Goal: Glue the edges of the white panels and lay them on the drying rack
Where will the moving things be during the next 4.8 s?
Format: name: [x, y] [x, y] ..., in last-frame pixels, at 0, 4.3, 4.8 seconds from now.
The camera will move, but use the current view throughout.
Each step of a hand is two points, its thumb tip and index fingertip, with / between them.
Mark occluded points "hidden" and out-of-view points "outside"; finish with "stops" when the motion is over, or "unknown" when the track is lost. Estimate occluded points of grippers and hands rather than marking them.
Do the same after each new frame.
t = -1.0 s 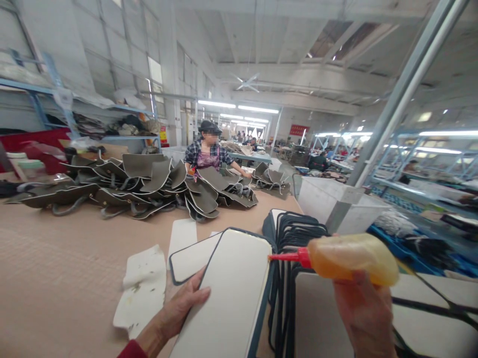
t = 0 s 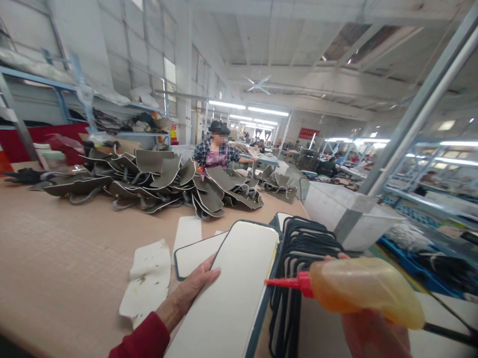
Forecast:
white panel with dark trim: [230, 290] [231, 260] [235, 255]
left hand: [222, 270]/[228, 248] [216, 228]/[217, 222] [217, 228]/[217, 222]

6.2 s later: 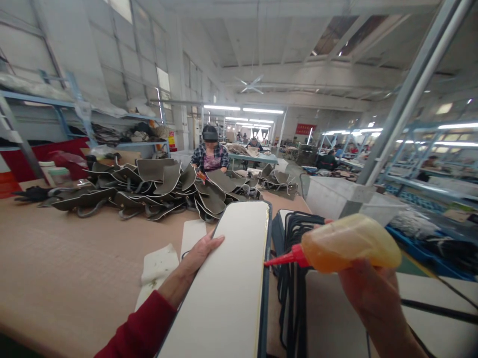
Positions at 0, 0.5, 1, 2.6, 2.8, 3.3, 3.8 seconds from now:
glue squeeze bottle with red nozzle: [344, 246] hidden hidden [353, 282] [354, 260] [350, 258] [361, 272]
white panel with dark trim: [230, 276] [227, 272] [208, 236] [207, 297] [202, 313] [205, 315] [209, 311]
left hand: [228, 237]/[230, 226] [215, 232]/[215, 224] [198, 245]/[200, 236] [219, 267]/[232, 257] [215, 276]/[231, 269] [213, 277]/[231, 270] [218, 274]/[235, 267]

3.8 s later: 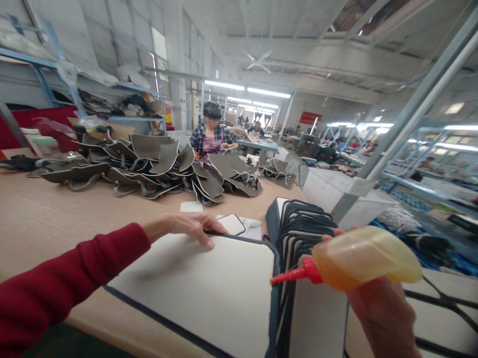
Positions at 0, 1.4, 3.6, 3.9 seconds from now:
glue squeeze bottle with red nozzle: [358, 260] [369, 289] [349, 288] [340, 287]
white panel with dark trim: [205, 285] [190, 281] [214, 283] [211, 286]
left hand: [215, 253]/[232, 248] [204, 250]/[223, 244] [220, 251]/[230, 243] [221, 248]/[230, 243]
right hand: [379, 267]/[361, 231] [395, 312]/[365, 251] [351, 292]/[364, 263] [339, 290]/[351, 259]

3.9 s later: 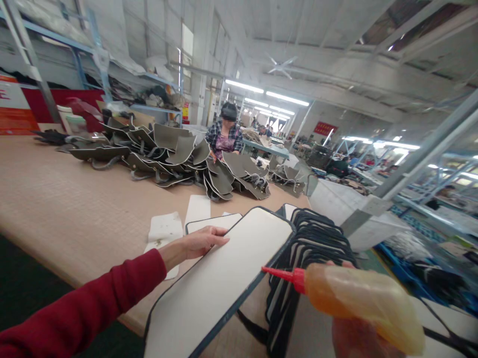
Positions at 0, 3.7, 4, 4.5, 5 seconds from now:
glue squeeze bottle with red nozzle: [357, 300] [324, 244] [312, 254] [285, 279] [290, 264]
white panel with dark trim: [220, 278] [245, 247] [240, 243] [229, 242] [219, 241]
left hand: [234, 243]/[240, 240] [249, 223]/[257, 214] [242, 222]/[252, 212] [230, 220]/[241, 208] [223, 218]/[233, 208]
right hand: [357, 302]/[370, 275] [325, 251]/[340, 236] unknown

